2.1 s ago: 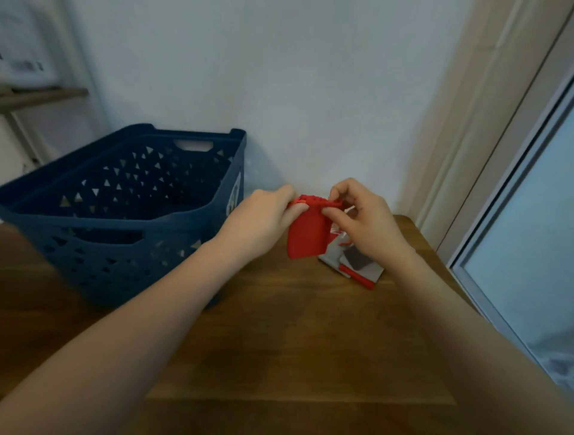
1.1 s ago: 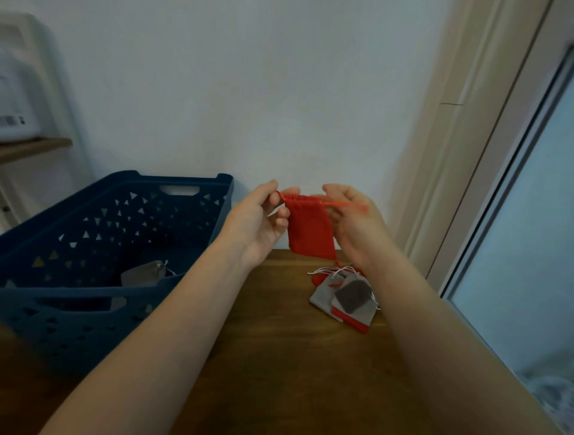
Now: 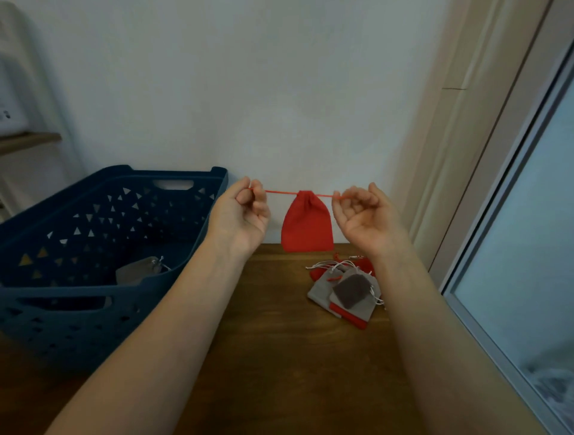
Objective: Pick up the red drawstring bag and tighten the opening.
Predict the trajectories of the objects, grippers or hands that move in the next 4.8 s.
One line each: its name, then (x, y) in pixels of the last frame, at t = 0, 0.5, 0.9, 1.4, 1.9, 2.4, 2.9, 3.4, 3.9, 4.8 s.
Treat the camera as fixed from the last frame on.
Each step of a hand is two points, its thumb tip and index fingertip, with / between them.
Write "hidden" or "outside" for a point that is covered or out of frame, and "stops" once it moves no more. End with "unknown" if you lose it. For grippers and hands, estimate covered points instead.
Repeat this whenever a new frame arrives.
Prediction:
red drawstring bag: (307, 224) (294, 242) (288, 248) (301, 237) (291, 256) (301, 252) (300, 244) (310, 245) (310, 235) (290, 247)
left hand: (251, 183)/(251, 190) (287, 163)/(297, 194) (291, 169)/(294, 189) (290, 193)/(301, 205) (302, 201)/(306, 218) (293, 208)/(300, 221) (294, 204)/(300, 211) (295, 208)/(298, 212) (300, 210)/(304, 206) (300, 206)/(299, 207)
right hand: (365, 181)/(372, 199) (301, 185)/(288, 199) (296, 188)/(289, 199) (321, 191)/(305, 182) (292, 186)/(282, 180) (286, 199)/(283, 188) (285, 215)/(288, 233) (295, 218)/(293, 222) (304, 208)/(302, 213) (297, 222)/(296, 222)

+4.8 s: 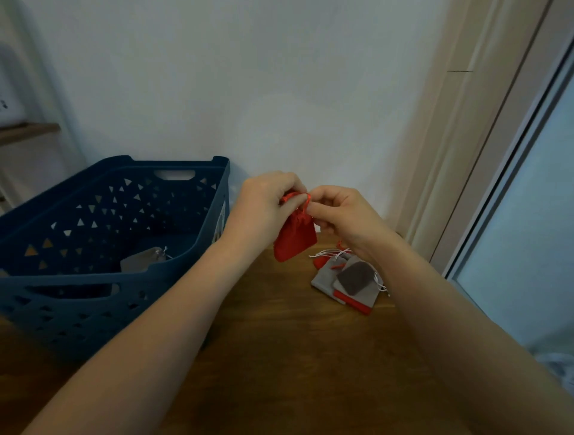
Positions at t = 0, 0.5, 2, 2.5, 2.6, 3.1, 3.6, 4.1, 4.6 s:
red drawstring bag: (295, 233) (307, 246) (305, 250) (305, 239) (306, 241) (313, 228) (316, 233) (305, 239) (306, 223)
left hand: (305, 192)/(304, 193) (305, 200)/(306, 200) (311, 211)/(315, 216) (305, 200)/(312, 208) (301, 197)/(303, 207) (310, 207)/(311, 226) (322, 217)/(315, 235) (309, 218)/(311, 242) (304, 207)/(307, 233)
right hand: (302, 208)/(301, 208) (315, 201)/(314, 215) (313, 195)/(303, 199) (310, 191)/(300, 196) (318, 189)/(305, 192) (321, 218)/(305, 193) (317, 214)/(300, 198) (309, 220)/(314, 168) (310, 217)/(305, 215)

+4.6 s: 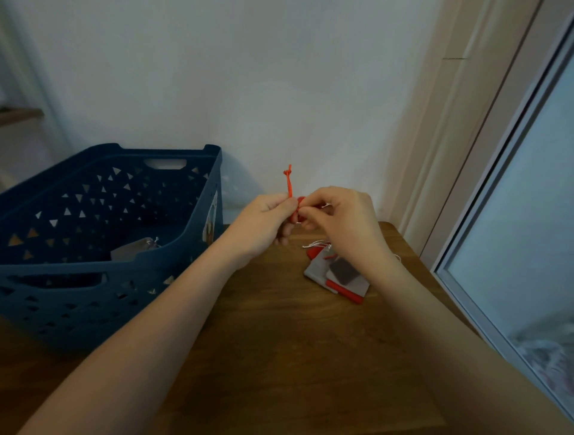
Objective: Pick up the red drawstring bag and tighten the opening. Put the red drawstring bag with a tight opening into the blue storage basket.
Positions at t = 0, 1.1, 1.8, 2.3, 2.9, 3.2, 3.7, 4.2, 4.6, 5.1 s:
red drawstring bag: (298, 212) (309, 254) (302, 251) (308, 248) (294, 227) (268, 151) (162, 285) stops
left hand: (295, 196)/(299, 221) (302, 222)/(304, 224) (313, 208)/(311, 207) (294, 211)/(288, 224) (289, 201)/(293, 215) (258, 142)/(265, 154) (157, 170)/(169, 175) (310, 216)/(315, 217) (314, 240)/(318, 240) (334, 264)/(338, 251)
right hand: (302, 205)/(297, 204) (306, 221)/(304, 225) (308, 208)/(300, 215) (312, 216)/(316, 209) (318, 211)/(319, 199) (246, 171)/(251, 141) (173, 190)/(170, 175) (340, 246)/(338, 240) (354, 256)/(356, 243) (351, 268)/(351, 255)

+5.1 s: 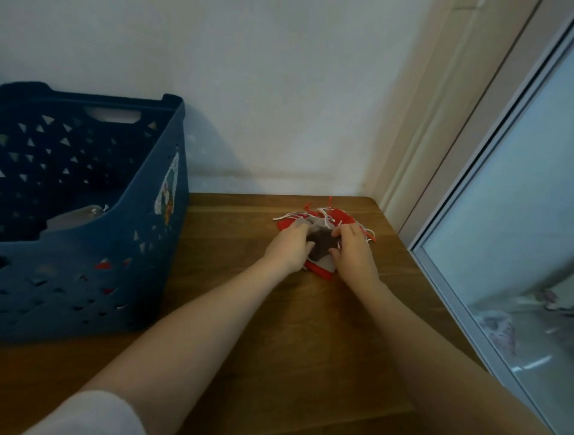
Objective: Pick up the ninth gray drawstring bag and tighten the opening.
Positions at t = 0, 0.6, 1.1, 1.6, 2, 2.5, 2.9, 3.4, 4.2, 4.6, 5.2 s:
small dark gray drawstring bag: (322, 242) (310, 230) (269, 242) (260, 212) (284, 198) (276, 193) (283, 219) (291, 225) (281, 239) (282, 248) (281, 233)
left hand: (312, 242)/(317, 228) (299, 224)/(299, 220) (270, 206)/(278, 216) (240, 183)/(249, 189) (244, 188)/(255, 189) (272, 176)/(282, 179) (282, 191)/(285, 182) (289, 202)/(296, 210) (279, 201)/(287, 214) (296, 213)/(294, 228) (276, 200)/(282, 223)
right hand: (330, 247)/(331, 232) (317, 219)/(315, 212) (282, 236)/(280, 222) (309, 183)/(310, 207) (328, 191)/(325, 201) (272, 200)/(274, 213) (287, 191)/(284, 212) (294, 186)/(283, 189) (320, 184)/(311, 164) (285, 180)/(272, 172) (281, 198)/(279, 213)

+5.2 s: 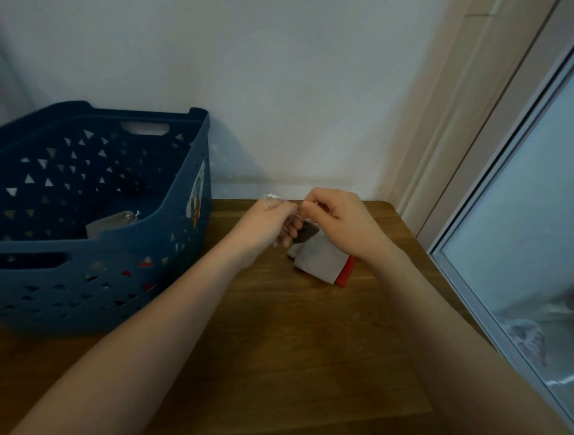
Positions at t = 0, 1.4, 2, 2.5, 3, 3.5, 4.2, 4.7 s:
small dark gray drawstring bag: (306, 232) (288, 237) (303, 232) (284, 235) (275, 232) (281, 241) (306, 237) (292, 247)
left hand: (296, 203)/(302, 225) (289, 203)/(289, 198) (276, 198)/(279, 211) (271, 205)/(273, 216) (284, 191)/(284, 206) (293, 211)/(296, 213) (298, 205)/(296, 225) (297, 211)/(299, 233)
right hand: (301, 202)/(299, 215) (295, 209)/(288, 211) (312, 203)/(309, 210) (309, 196)/(307, 205) (283, 214)/(273, 215) (294, 201)/(283, 207) (310, 190)/(307, 184) (292, 195)/(292, 174)

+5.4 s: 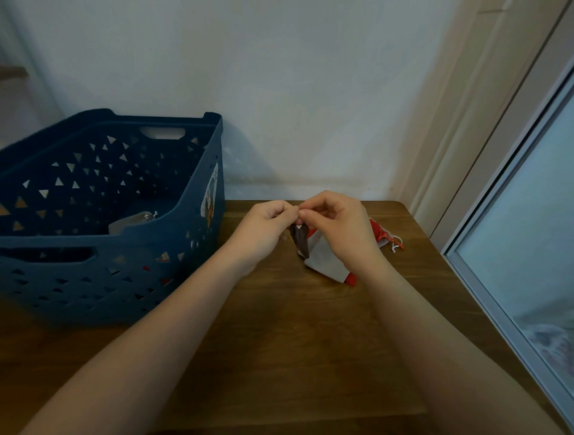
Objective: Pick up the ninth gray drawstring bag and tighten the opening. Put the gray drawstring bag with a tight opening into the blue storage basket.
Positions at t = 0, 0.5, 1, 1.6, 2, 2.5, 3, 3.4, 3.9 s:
small dark gray drawstring bag: (300, 239) (295, 231) (295, 216) (298, 217) (300, 229) (297, 228) (223, 135) hidden hidden
left hand: (300, 206)/(309, 221) (295, 206)/(295, 202) (295, 197)/(294, 194) (299, 202)/(294, 205) (286, 210)/(283, 215) (287, 204)/(284, 209) (215, 135)/(217, 113) (105, 157)/(122, 159) (272, 179)/(280, 182)
right hand: (299, 212)/(297, 208) (303, 203)/(296, 203) (306, 199)/(299, 205) (305, 200)/(299, 205) (314, 207)/(316, 203) (321, 203)/(318, 195) (225, 137)/(220, 137) (149, 171)/(148, 154) (297, 200)/(290, 199)

